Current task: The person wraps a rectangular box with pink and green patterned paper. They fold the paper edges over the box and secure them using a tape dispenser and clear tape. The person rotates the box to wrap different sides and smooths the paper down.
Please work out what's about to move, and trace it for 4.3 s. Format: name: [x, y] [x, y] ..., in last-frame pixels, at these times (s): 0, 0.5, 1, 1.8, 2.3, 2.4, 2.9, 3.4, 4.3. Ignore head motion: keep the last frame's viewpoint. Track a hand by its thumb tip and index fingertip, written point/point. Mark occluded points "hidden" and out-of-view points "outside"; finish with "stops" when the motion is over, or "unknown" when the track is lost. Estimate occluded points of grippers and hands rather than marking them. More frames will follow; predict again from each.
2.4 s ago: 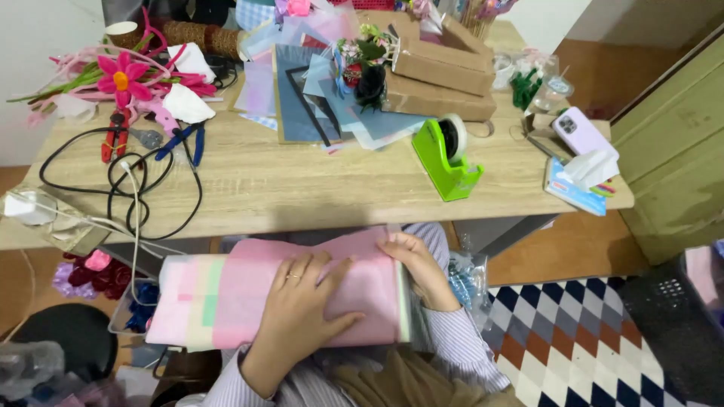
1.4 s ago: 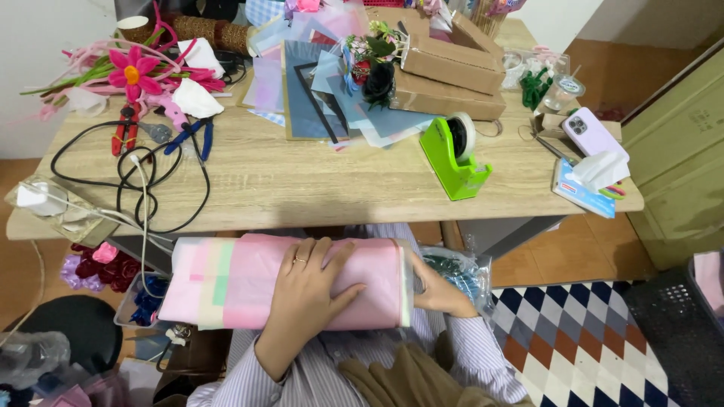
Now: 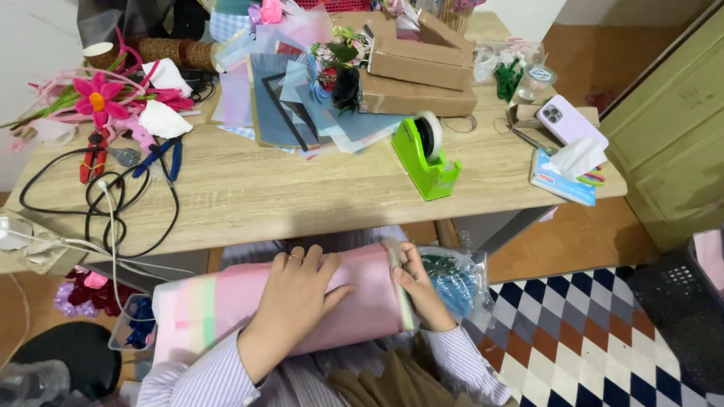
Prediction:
box wrapped in pink and green paper: [283, 303] [285, 296] [278, 298] [277, 289] [278, 295] [279, 293] [286, 296] [298, 294] [292, 298]
piece of clear tape: hidden hidden hidden [449, 185] [448, 181] [446, 188] [403, 282] [402, 282] [398, 291]
left hand: [352, 289]/[329, 266] [391, 315]/[400, 283] [395, 288]/[389, 262] [386, 260]/[386, 249] [389, 269]/[390, 254] [390, 267]/[390, 252] [391, 272]/[393, 254] [395, 280]/[404, 263] [390, 274]/[395, 272]
right hand: [395, 268]/[390, 252] [405, 244]/[405, 236] [438, 150]/[441, 160] [454, 188]/[448, 201] [452, 184]/[442, 194] [449, 192]/[440, 198] [417, 281]/[410, 292] [413, 286]/[409, 299] [408, 297]/[404, 305]

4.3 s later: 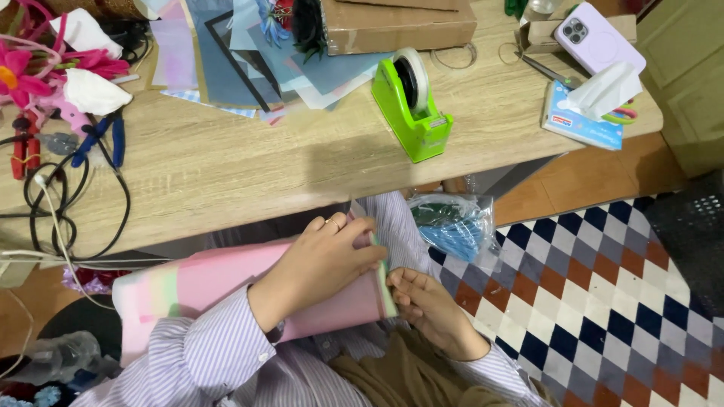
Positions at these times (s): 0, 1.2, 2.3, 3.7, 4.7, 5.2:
box wrapped in pink and green paper: [256, 300] [242, 292] [255, 286] [311, 262] [302, 264] [303, 261]
left hand: [368, 261]/[375, 257] [362, 242]/[359, 238] [236, 266]/[224, 240] [260, 305]/[234, 259] [259, 264]/[238, 239] [255, 260]/[236, 233]
right hand: [394, 277]/[390, 286] [404, 273]/[397, 262] [364, 259]/[379, 198] [417, 208]/[430, 188] [427, 105]/[434, 111] [456, 150]/[452, 168]

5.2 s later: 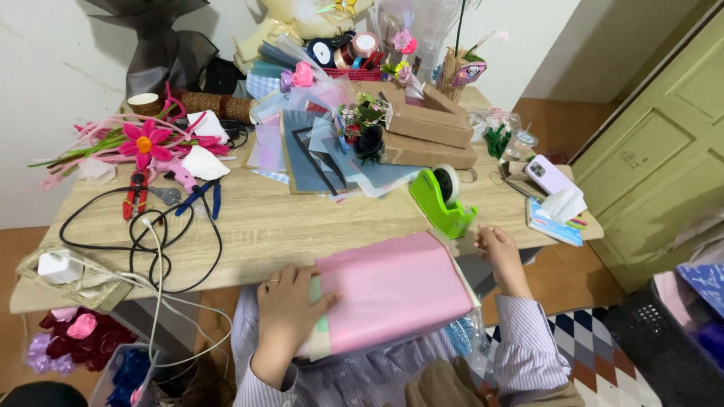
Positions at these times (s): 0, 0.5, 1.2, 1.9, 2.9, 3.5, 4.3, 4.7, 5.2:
piece of clear tape: [473, 223] [466, 225] [482, 250] [356, 300] [331, 303] [325, 309] [329, 313] stops
left hand: [336, 293]/[315, 273] [340, 302]/[316, 281] [338, 298]/[318, 278] [328, 301]/[340, 291] [323, 288]/[331, 288] [321, 284]/[323, 296] [329, 298]/[329, 297] stops
right hand: [482, 226]/[480, 238] [466, 226]/[465, 233] [487, 247]/[485, 253] [368, 299]/[370, 309] [339, 312]/[336, 312] [345, 331]/[332, 328] stops

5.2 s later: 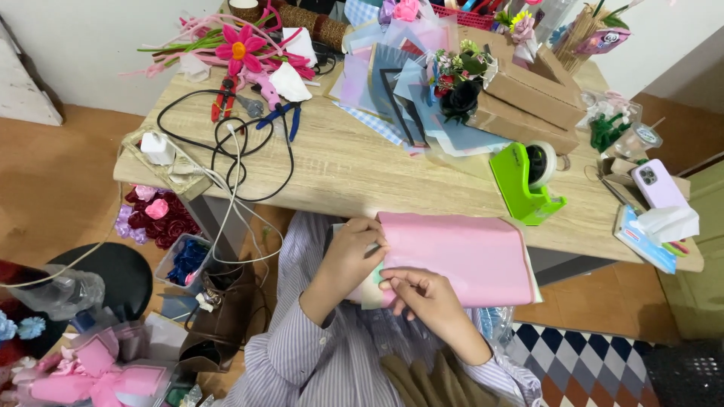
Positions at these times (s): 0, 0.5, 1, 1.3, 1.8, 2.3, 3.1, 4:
box wrapped in pink and green paper: [432, 262] [435, 256] [440, 254] [445, 260] [433, 259] [441, 284] [463, 283] [420, 192]
left hand: [386, 248]/[386, 247] [385, 245]/[386, 222] [386, 261]/[396, 221] [390, 244]/[389, 213] [375, 249]/[366, 224] [347, 257]/[346, 246] [377, 321]/[342, 239] [378, 248]/[367, 217]
right hand: [393, 281]/[380, 275] [394, 283]/[379, 274] [410, 290]/[379, 270] [409, 305]/[386, 279] [509, 277]/[492, 254] [532, 285]/[525, 255] [594, 321]/[586, 273] [490, 242]/[513, 210]

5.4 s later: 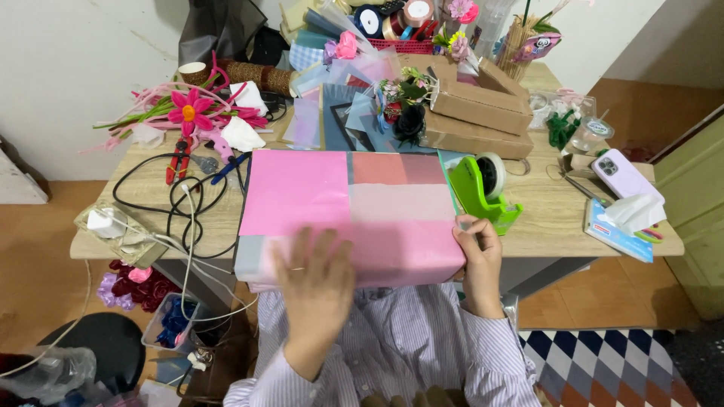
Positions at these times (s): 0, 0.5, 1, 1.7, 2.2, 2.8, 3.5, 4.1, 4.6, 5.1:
piece of clear tape: hidden hidden hidden [504, 186] [516, 221] [502, 228] [419, 217] [384, 219] stops
left hand: [348, 268]/[347, 247] [397, 277]/[399, 241] [400, 272]/[396, 237] [399, 268]/[388, 233] [398, 266]/[378, 232] [397, 267]/[384, 233] [385, 253]/[380, 232] [383, 225]/[370, 223] [359, 218]/[367, 222] [380, 228]/[371, 222]
right hand: [460, 229]/[467, 241] [457, 229]/[470, 223] [521, 203]/[504, 200] [510, 186]/[509, 199] [531, 230]/[528, 240] [507, 229]/[499, 238] [435, 213]/[436, 225] [391, 215]/[395, 224] stops

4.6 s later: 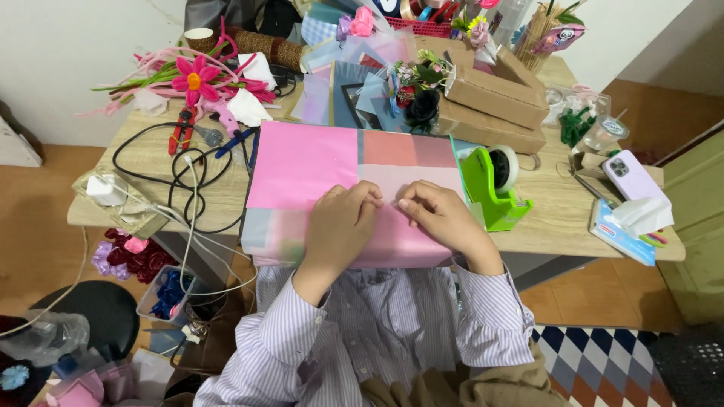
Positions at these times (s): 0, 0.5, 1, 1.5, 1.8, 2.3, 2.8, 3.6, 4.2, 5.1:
piece of clear tape: [389, 203] [391, 203] [383, 200] [383, 195] [380, 194] [379, 195] [377, 198] [371, 200] hidden hidden
left hand: [369, 201]/[377, 205] [389, 212]/[380, 205] [373, 201]/[368, 207] [371, 196]/[364, 202] [364, 193]/[357, 198] [359, 196]/[351, 199] [357, 200]/[348, 202] [350, 203]/[348, 193] [345, 224]/[348, 209] [297, 252]/[275, 212]
right hand: [400, 203]/[403, 212] [398, 202]/[402, 211] [398, 203]/[401, 208] [398, 198]/[397, 195] [399, 198]/[395, 176] [399, 197]/[398, 193] [398, 200]/[402, 193] [397, 204]/[404, 198] [406, 203]/[404, 194] [476, 246]/[483, 222]

